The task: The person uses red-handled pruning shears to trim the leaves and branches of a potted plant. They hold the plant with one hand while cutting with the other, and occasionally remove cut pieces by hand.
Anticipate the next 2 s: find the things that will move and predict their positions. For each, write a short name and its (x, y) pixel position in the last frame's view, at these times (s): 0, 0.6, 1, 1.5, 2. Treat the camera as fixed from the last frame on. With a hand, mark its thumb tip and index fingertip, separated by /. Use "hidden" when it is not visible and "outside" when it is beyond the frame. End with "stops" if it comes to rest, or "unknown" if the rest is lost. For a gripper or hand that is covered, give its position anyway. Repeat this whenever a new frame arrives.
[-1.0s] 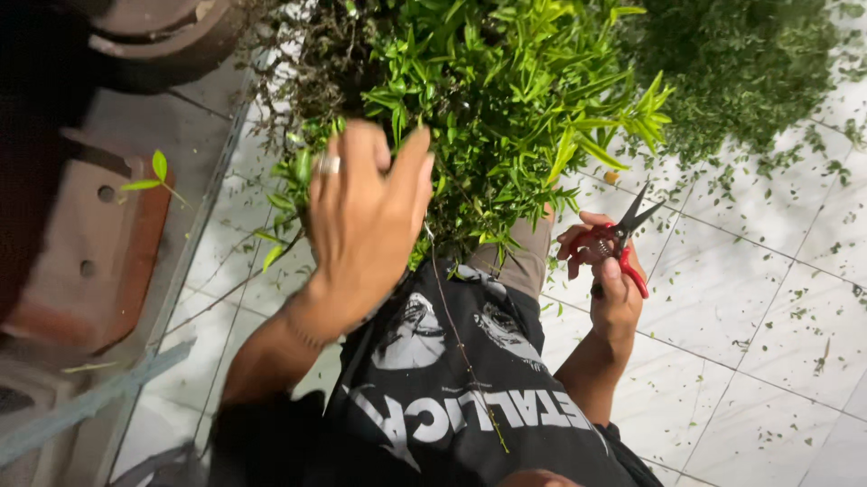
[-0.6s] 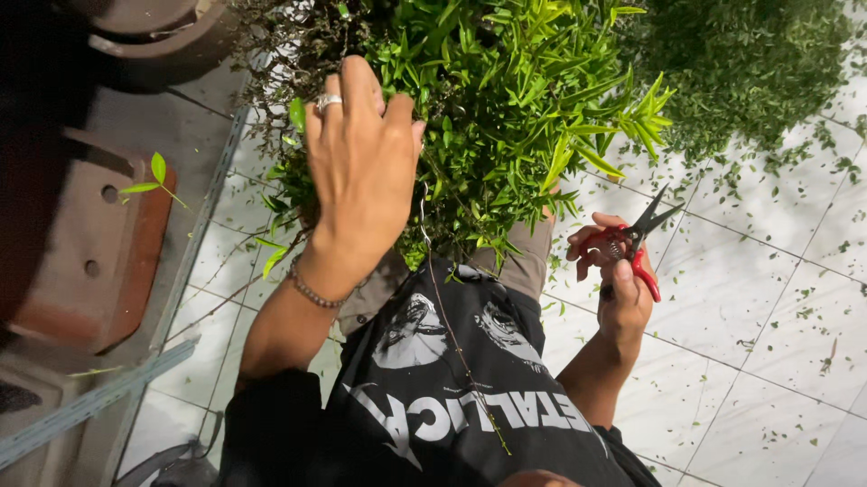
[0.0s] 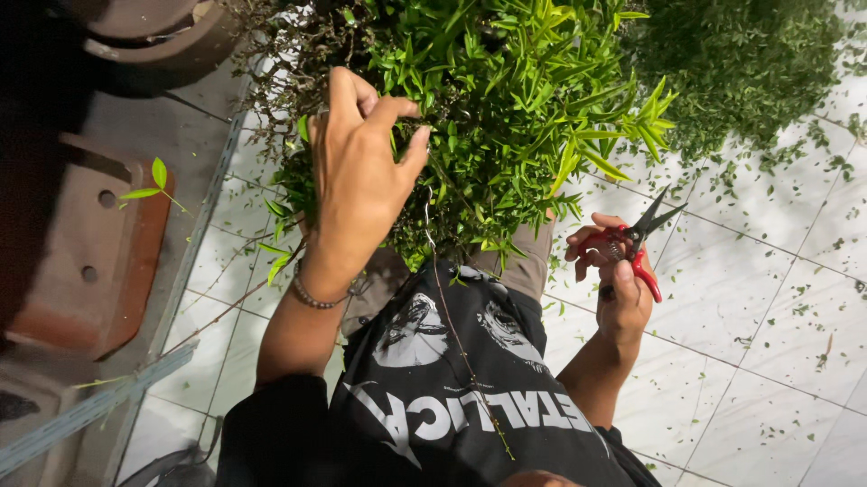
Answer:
red-handled pruning shears: (631, 239) (626, 241) (625, 240) (608, 246) (581, 254)
left hand: (427, 132)/(410, 111) (438, 120)/(406, 104) (420, 111)/(407, 95) (419, 104)/(404, 101) (172, 176)/(137, 176)
right hand: (622, 262)/(598, 220) (616, 265)/(591, 223) (615, 266)/(591, 224) (602, 269)/(579, 228) (567, 268)/(549, 231)

